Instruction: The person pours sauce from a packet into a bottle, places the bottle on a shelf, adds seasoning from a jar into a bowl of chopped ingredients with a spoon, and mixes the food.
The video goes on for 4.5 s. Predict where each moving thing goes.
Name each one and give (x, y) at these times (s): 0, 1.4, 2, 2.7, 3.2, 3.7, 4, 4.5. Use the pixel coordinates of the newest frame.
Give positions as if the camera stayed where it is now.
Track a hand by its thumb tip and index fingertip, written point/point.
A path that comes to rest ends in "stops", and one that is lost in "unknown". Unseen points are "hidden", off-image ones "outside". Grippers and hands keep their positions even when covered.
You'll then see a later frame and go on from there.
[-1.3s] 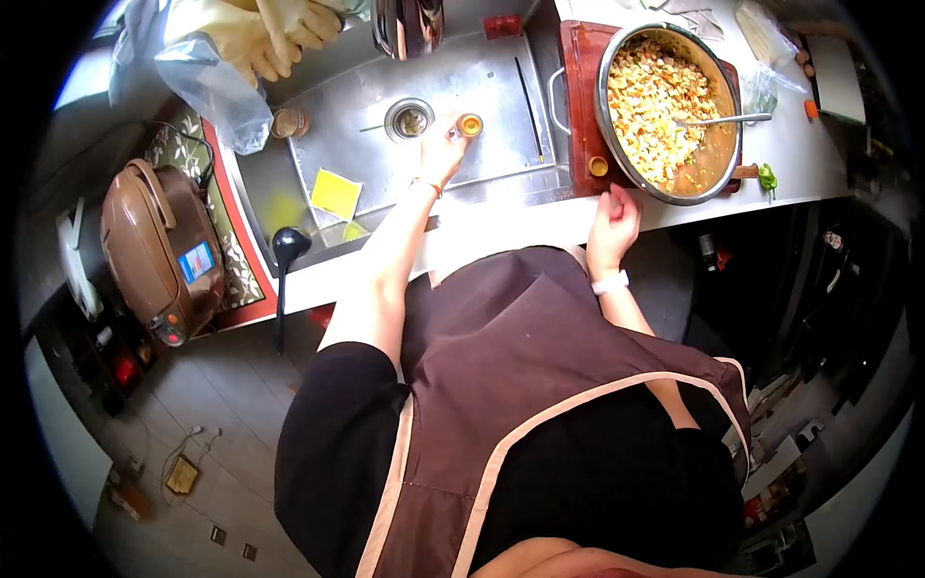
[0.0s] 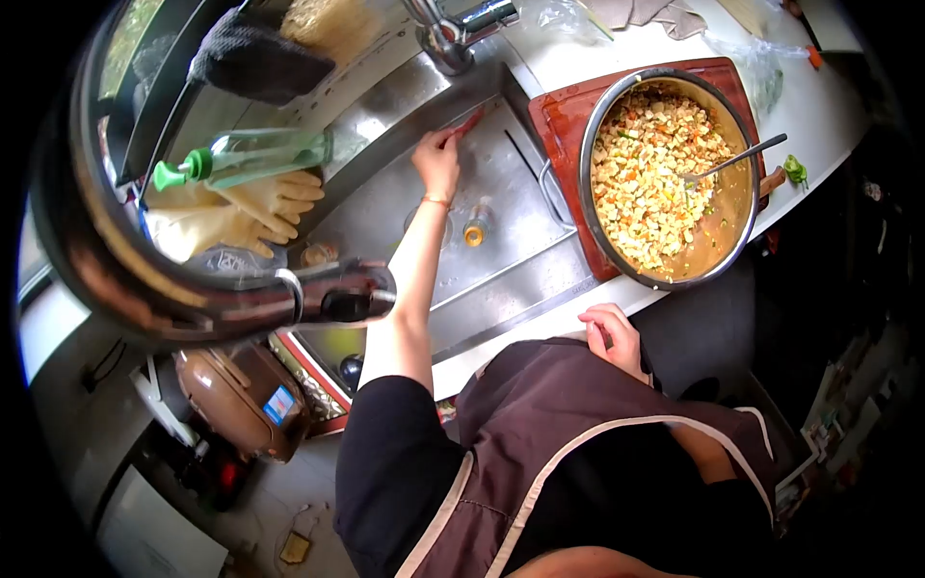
small glass bottle with gold neck: (478, 224) (469, 413) (480, 457) (488, 456) (491, 451) (493, 446) (498, 450) (502, 450)
red chili oil packet: (465, 126) outside outside outside outside outside outside outside
left hand: (452, 135)/(450, 135) (344, 524)/(333, 525) (371, 550)/(357, 544) (388, 552)/(376, 539) (393, 553)/(383, 537) (400, 556)/(384, 534) (414, 560)/(397, 534) (430, 565)/(409, 538)
right hand: (590, 325)/(584, 318) (474, 432)/(452, 418) (497, 469)/(475, 466) (503, 467)/(486, 462) (507, 459)/(491, 457) (513, 451)/(492, 448) (514, 458)/(502, 451) (519, 461)/(508, 447)

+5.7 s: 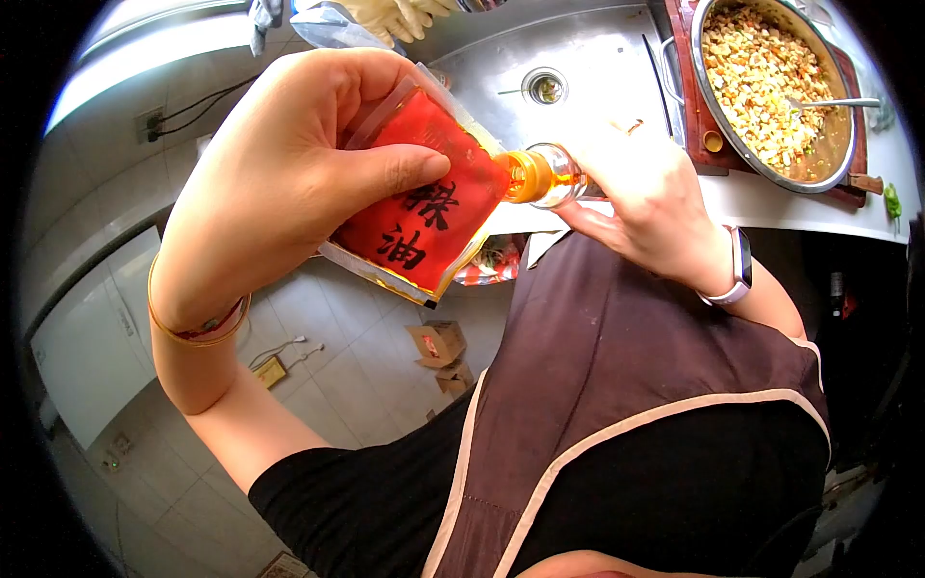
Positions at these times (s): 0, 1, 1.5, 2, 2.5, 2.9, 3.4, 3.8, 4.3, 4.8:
left hand: (436, 169)/(438, 123) (457, 145)/(441, 140) (483, 162)/(458, 143) (484, 160)/(463, 142) (478, 161)/(454, 148) (480, 158)/(463, 148) (477, 174)/(475, 140) unknown

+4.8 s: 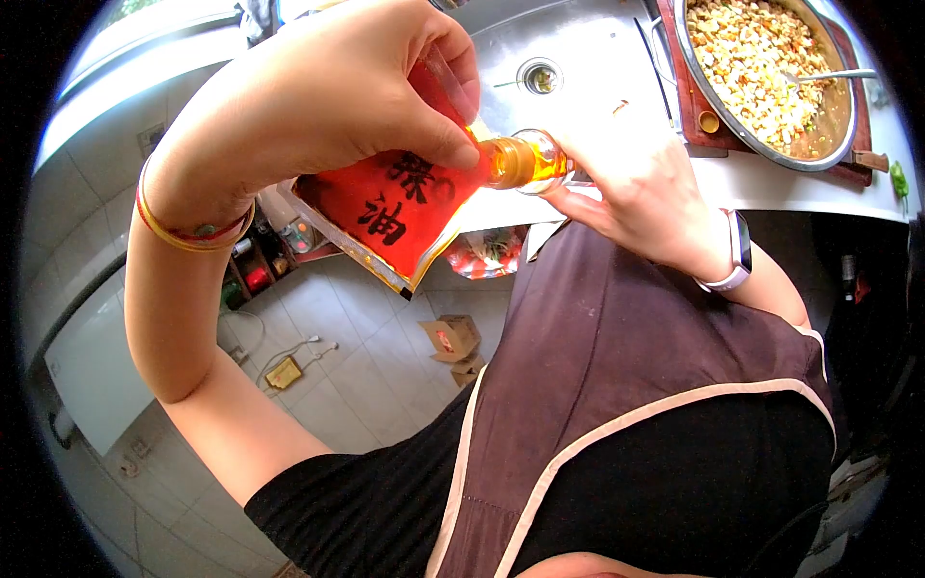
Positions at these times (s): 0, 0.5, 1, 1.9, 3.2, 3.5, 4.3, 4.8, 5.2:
small glass bottle with gold neck: (539, 162) (539, 164) (540, 161) (471, 148) (379, 160) (389, 155) (454, 147) (441, 166) (436, 187)
red chili oil packet: (397, 188) (397, 190) (402, 188) (385, 267) hidden hidden hidden hidden hidden
gold bottle cap: (708, 121) (708, 121) (708, 121) (708, 121) (708, 121) (694, 121) (642, 124) (484, 148) (482, 171)
left hand: (459, 154)/(455, 110) (478, 157)/(461, 114) (477, 161)/(466, 118) (367, 256)/(360, 253) (388, 243)/(379, 240) (443, 160)/(398, 144) (483, 172)/(464, 138) (460, 180)/(429, 146) (455, 197)/(425, 161)
right hand: (549, 188)/(549, 127) (550, 190)/(549, 130) (551, 188)/(551, 129) (470, 177)/(431, 123) (391, 186)/(366, 134) (387, 188)/(357, 156) (625, 134)/(643, 118) (485, 175)/(426, 142) (481, 199)/(425, 176)

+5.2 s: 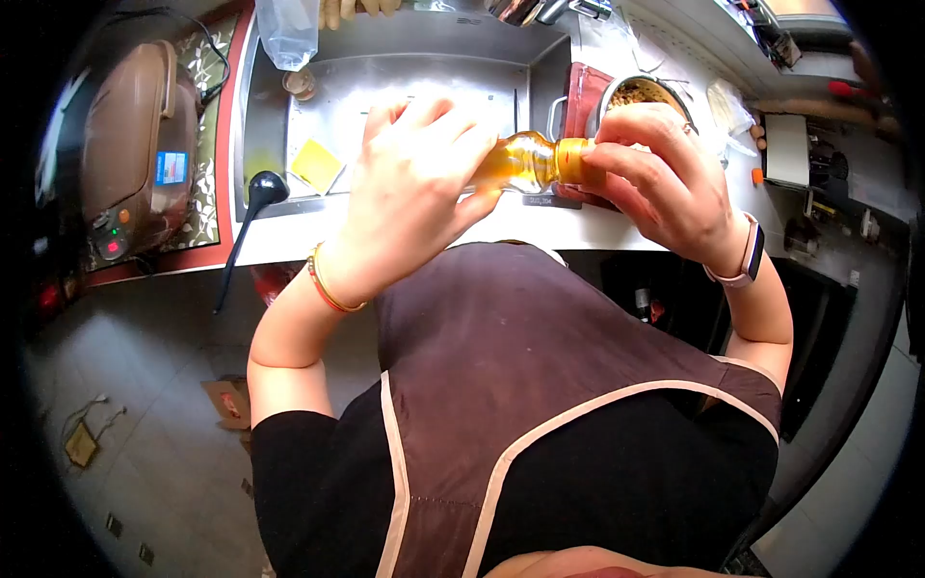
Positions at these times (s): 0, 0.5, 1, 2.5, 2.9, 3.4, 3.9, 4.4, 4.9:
small glass bottle with gold neck: (474, 163) (452, 153) (460, 143) outside outside outside outside outside outside
gold bottle cap: (591, 162) (575, 147) (569, 123) outside outside hidden hidden hidden hidden
left hand: (484, 181)/(491, 133) (479, 165)/(483, 126) (487, 155)/(487, 118) outside outside unknown
right hand: (597, 182)/(594, 145) (570, 134)/(578, 167) (562, 108)/(564, 132) outside outside outside outside outside outside

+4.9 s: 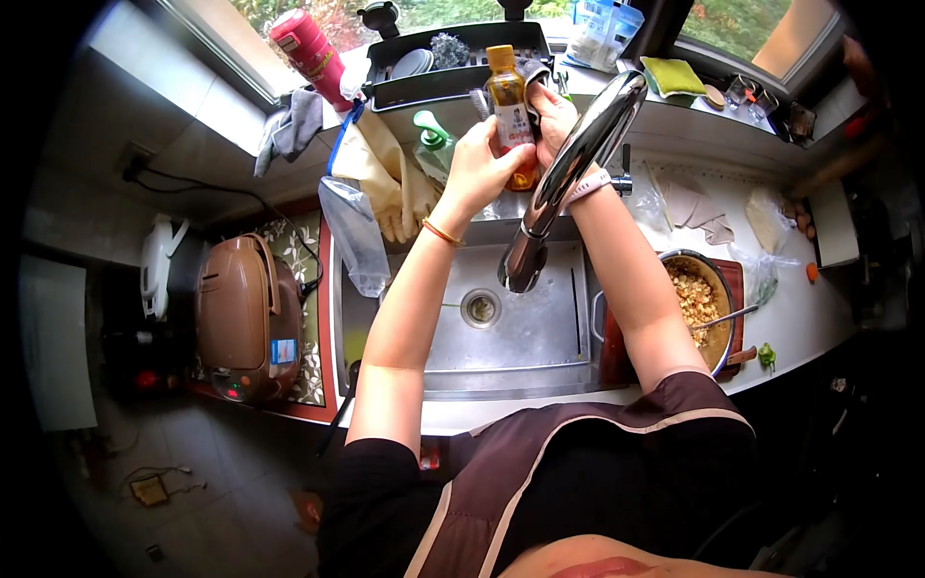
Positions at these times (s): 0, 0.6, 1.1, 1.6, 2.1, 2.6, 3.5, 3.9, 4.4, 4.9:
small glass bottle with gold neck: (513, 124) (505, 151) (462, 205) (539, 419) (722, 485) (811, 460) (893, 331) (897, 289) hidden hidden
gold bottle cap: (500, 56) (519, 90) (462, 135) (563, 379) (780, 512) (836, 467) hidden hidden hidden hidden
dark grey cloth: (532, 79) (511, 96) (511, 120) (507, 121) (507, 121) (507, 121) hidden hidden hidden hidden
left hand: (529, 150)/(513, 134) (512, 172)/(493, 158) (478, 232)/(467, 205) (522, 451)/(545, 407) (699, 499)/(732, 477) (798, 470)/(817, 456) (808, 380)/(794, 379) (805, 379)/(789, 392) stops
right hand: (538, 78)/(512, 84) (529, 81)/(517, 77) (535, 111)/(538, 125) (692, 336)/(690, 302) (767, 523)/(786, 511) (834, 472)/(835, 468) (903, 325)/(901, 330) (905, 284)/(904, 290) (897, 269)/(896, 278) (897, 271)/(895, 279)

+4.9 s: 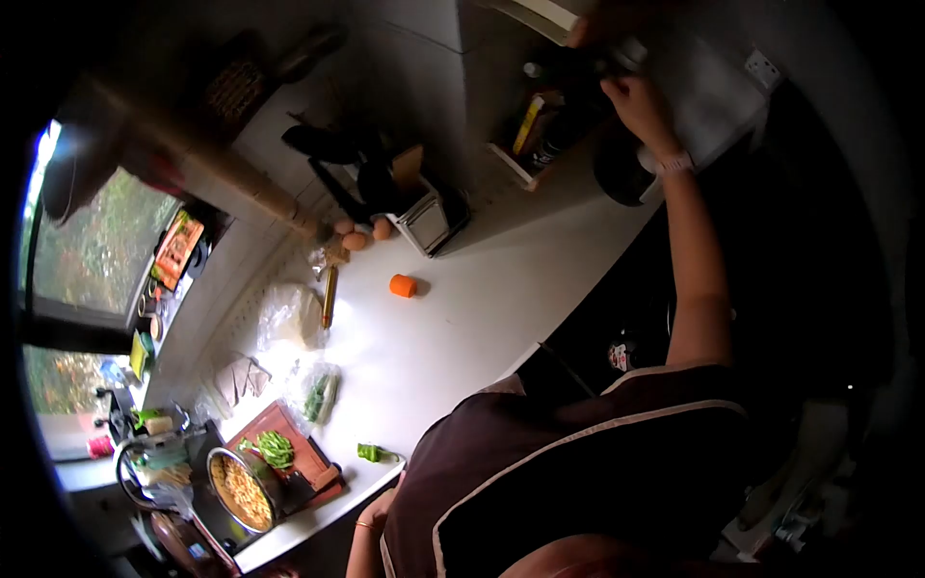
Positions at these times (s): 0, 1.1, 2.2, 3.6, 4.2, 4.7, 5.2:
white ceramic seasoning jar: hidden outside (259, 508) (243, 545) (256, 556) (256, 555) (246, 550)
white jar lid with attached spoon: hidden hidden (248, 500) (218, 540) (205, 513) (199, 493) (221, 554)
left hand: (402, 471)/(421, 487) (370, 487)/(357, 477) (250, 549)/(254, 491) (238, 559)/(241, 531) (251, 571)/(258, 548) (251, 571)/(259, 546) (243, 564)/(245, 541)
right hand: (599, 81)/(615, 96) outside (271, 521)/(230, 478) (212, 539)/(215, 533) (201, 515)/(201, 506) (196, 495)/(193, 486) (223, 553)/(212, 547)

